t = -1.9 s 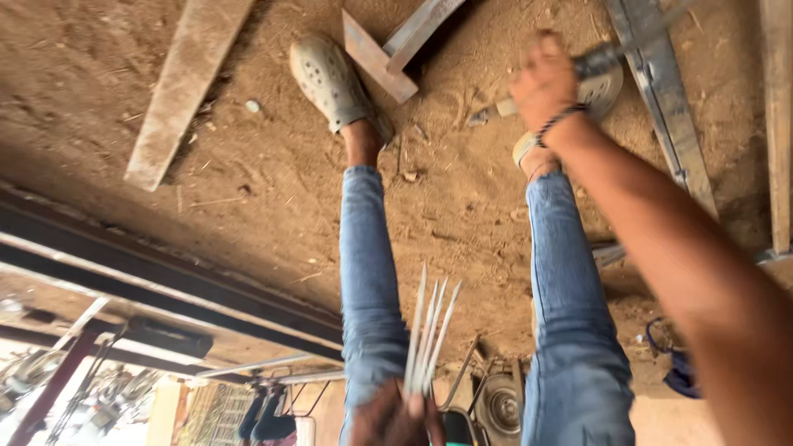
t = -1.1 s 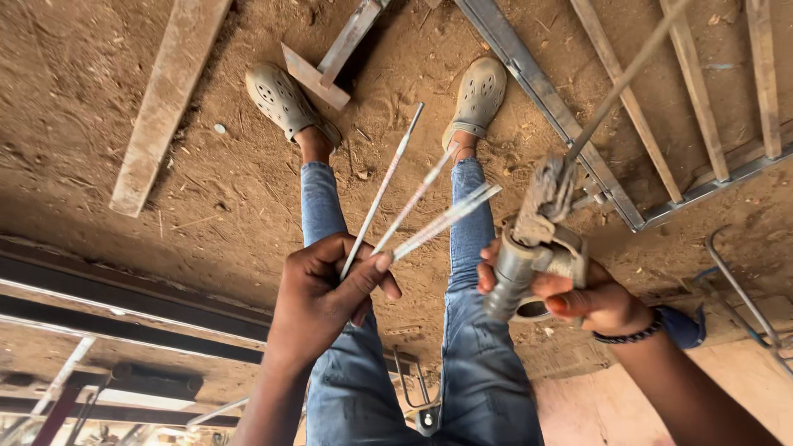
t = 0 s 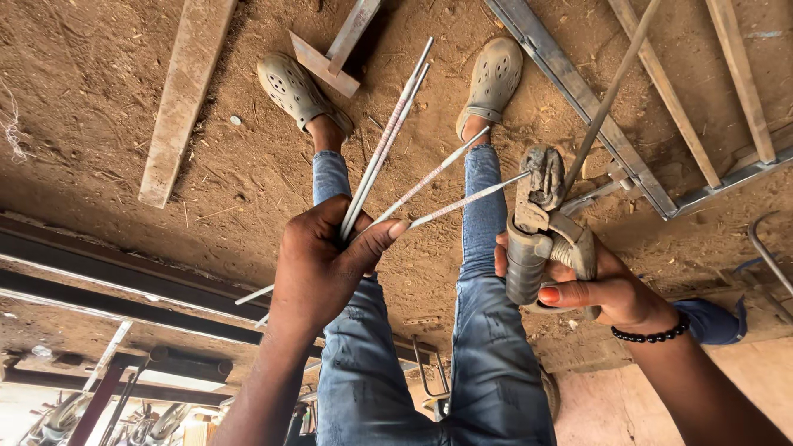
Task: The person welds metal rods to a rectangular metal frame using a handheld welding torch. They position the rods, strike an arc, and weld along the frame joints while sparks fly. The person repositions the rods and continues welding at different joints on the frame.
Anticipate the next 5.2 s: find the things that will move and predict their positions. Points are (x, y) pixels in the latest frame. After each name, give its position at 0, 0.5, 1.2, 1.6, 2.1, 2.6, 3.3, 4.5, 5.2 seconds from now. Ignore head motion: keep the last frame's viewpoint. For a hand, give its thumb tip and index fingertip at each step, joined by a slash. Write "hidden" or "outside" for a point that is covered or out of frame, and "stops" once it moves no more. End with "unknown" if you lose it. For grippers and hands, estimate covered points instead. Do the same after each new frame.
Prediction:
welding electrode holder with cable: (537, 223) (535, 232) (531, 231) (534, 237) (532, 239) (523, 228) (523, 238) outside (575, 69)
bunch of welding rods: (352, 229) (331, 229) (325, 240) (340, 255) (345, 257) (343, 248) (356, 244) (125, 410) (499, 198)
single welding rod: (411, 224) (402, 224) (370, 226) (366, 248) (376, 253) (373, 237) (373, 235) hidden outside
left hand: (396, 231)/(368, 249) (388, 233)/(352, 248) (359, 233)/(323, 241) (359, 249)/(332, 255) (368, 251)/(341, 267) (365, 241)/(341, 253) (350, 249)/(346, 240) (125, 398)/(168, 373) (502, 182)/(522, 169)
right hand: (550, 298)/(507, 238) (559, 304)/(506, 250) (538, 277)/(527, 225) (543, 279)/(531, 238) (545, 281)/(527, 238) (534, 272)/(524, 226) (534, 280)/(528, 233) outside (554, 83)/(561, 69)

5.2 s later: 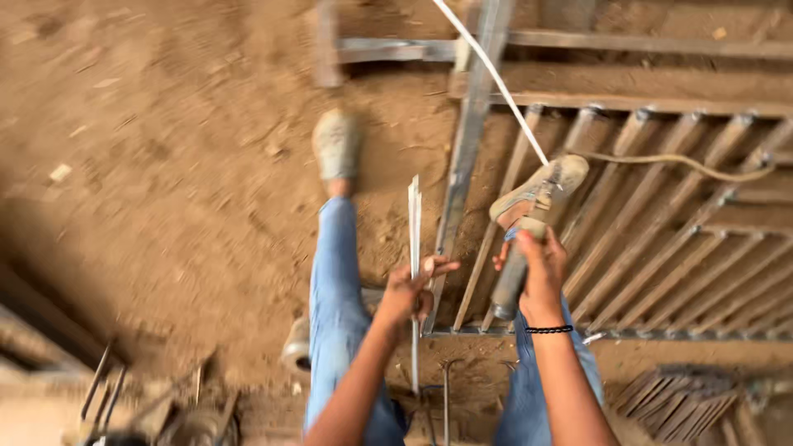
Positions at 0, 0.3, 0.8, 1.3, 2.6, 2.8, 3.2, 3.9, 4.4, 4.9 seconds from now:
welding electrode holder with cable: (530, 235) (507, 223) (523, 152) (530, 200) (491, 237) (491, 238) (492, 228) (490, 223) stops
bunch of welding rods: (415, 273) (436, 264) (428, 255) (437, 247) stops
single welding rod: (498, 78) (534, 96) (528, 11) (539, 57) (499, 134) (501, 128) (499, 120) stops
left hand: (429, 264)/(442, 263) (450, 256)/(463, 251) (443, 250)/(456, 240) (451, 251)/(463, 245) (455, 258)/(463, 249) (456, 260)/(462, 248) (459, 259)/(463, 240) (453, 259)/(458, 235) stops
right hand: (521, 235)/(517, 227) (481, 214)/(515, 197) (488, 162)/(545, 145) (488, 215)/(530, 203) (463, 242)/(494, 236) (463, 242)/(494, 237) (465, 235)/(498, 223) (460, 230)/(494, 220) stops

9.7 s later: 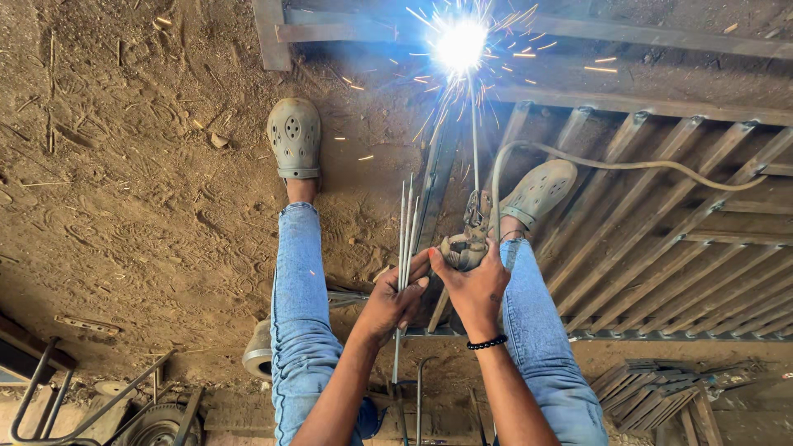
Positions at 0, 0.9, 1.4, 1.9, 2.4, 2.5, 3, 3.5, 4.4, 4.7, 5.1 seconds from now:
welding electrode holder with cable: (466, 244) (467, 243) (468, 243) (468, 241) (469, 241) (469, 240) (478, 239) (476, 235) (473, 190) stops
bunch of welding rods: (403, 276) (403, 274) (404, 274) (404, 273) (404, 274) (404, 274) (403, 272) (397, 274) (410, 221) stops
single welding rod: (475, 121) (475, 120) (476, 120) (475, 121) (475, 122) (475, 121) (495, 107) (496, 103) (473, 38) stops
left hand: (425, 284)/(430, 251) (424, 283)/(429, 248) (424, 281)/(429, 248) (425, 282)/(429, 248) (426, 282)/(429, 248) (425, 283)/(429, 249) (425, 277)/(430, 248) (428, 277)/(430, 256) (444, 235)/(446, 207) stops
right hand: (431, 250)/(463, 240) (431, 247)/(468, 238) (431, 248)/(464, 240) (433, 248)/(471, 236) (433, 247)/(467, 235) (433, 248)/(465, 237) (437, 238)/(467, 230) (440, 238)/(480, 223) (438, 209)/(497, 164) stops

